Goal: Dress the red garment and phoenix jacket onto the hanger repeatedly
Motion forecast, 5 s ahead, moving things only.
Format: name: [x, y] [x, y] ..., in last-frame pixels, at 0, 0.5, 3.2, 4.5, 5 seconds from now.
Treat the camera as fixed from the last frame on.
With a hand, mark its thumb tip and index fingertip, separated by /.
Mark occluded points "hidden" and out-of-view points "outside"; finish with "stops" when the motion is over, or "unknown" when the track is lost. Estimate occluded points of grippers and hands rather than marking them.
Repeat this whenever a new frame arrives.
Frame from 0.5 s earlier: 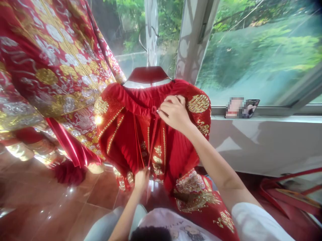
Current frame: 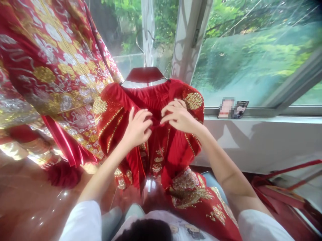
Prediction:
red pleated drawstring skirt: [153, 137] [153, 134] [153, 144] hidden [161, 146]
right hand: [168, 119]/[161, 125] [152, 150]/[154, 150] [200, 97]/[202, 99] unknown

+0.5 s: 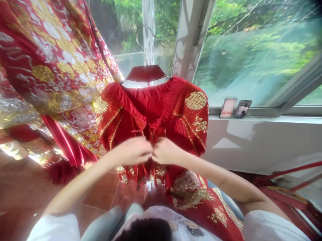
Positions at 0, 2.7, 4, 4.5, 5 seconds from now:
red pleated drawstring skirt: [153, 134] [154, 145] hidden [162, 147] hidden
right hand: [152, 150]/[154, 151] [202, 96]/[204, 98] unknown

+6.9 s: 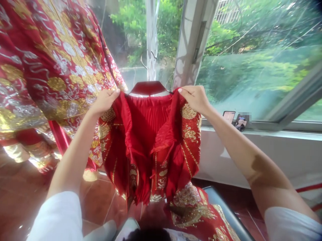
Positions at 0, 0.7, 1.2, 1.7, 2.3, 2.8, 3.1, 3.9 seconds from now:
red pleated drawstring skirt: [151, 144] [155, 142] [152, 146] [153, 142] [155, 137] [154, 135] [154, 135] [152, 137]
left hand: [120, 92]/[110, 101] [125, 100]/[123, 107] [114, 102]/[110, 111] [126, 144]/[121, 143] [144, 145]/[145, 146] [138, 149]/[135, 151] [139, 159]/[132, 157] [152, 180]/[153, 183]

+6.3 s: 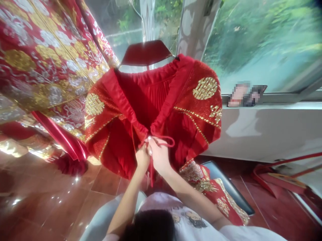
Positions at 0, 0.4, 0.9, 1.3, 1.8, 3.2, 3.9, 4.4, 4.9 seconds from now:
red pleated drawstring skirt: [152, 119] [152, 119] [154, 120] [155, 120] [154, 119] [154, 117] [157, 122] [154, 127] [154, 128]
left hand: [146, 147]/[148, 148] [143, 143]/[145, 146] [149, 140]/[151, 144] [154, 152]/[157, 156] [149, 155]/[151, 152] [154, 157]/[152, 157] [109, 132]/[113, 131] [135, 116]/[129, 107] [146, 117]/[149, 118]
right hand: [147, 136]/[146, 145] [159, 160]/[163, 161] [151, 136]/[150, 138] [151, 146]/[149, 148] [160, 155]/[156, 155] [159, 156]/[156, 155] [203, 115]/[201, 108] [178, 103]/[173, 99] [166, 108]/[165, 115]

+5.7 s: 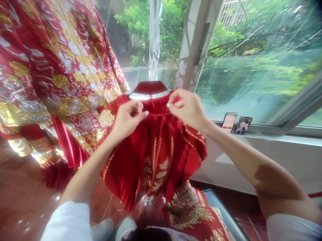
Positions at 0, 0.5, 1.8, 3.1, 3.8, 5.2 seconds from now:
left hand: [145, 113]/[136, 116] [127, 114]/[128, 116] [149, 114]/[149, 116] [148, 110]/[146, 109] [149, 113]/[148, 109] [148, 113]/[150, 115]
right hand: [172, 106]/[172, 105] [172, 120]/[169, 122] [160, 109]/[158, 113] [163, 104]/[168, 106] [162, 112]/[162, 109] [155, 117]/[152, 120]

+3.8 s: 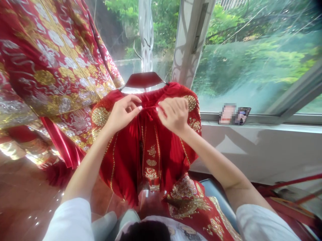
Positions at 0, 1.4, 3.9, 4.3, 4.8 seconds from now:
red pleated drawstring skirt: [147, 139] [148, 139] [150, 131] [150, 132] [152, 133]
left hand: [142, 109]/[141, 104] [142, 109]/[144, 111] [111, 90]/[103, 102] [111, 90]/[108, 103] [139, 128]/[134, 124]
right hand: [157, 107]/[156, 104] [149, 113]/[147, 117] [180, 84]/[194, 93] [184, 88]/[194, 98] [168, 122]/[170, 122]

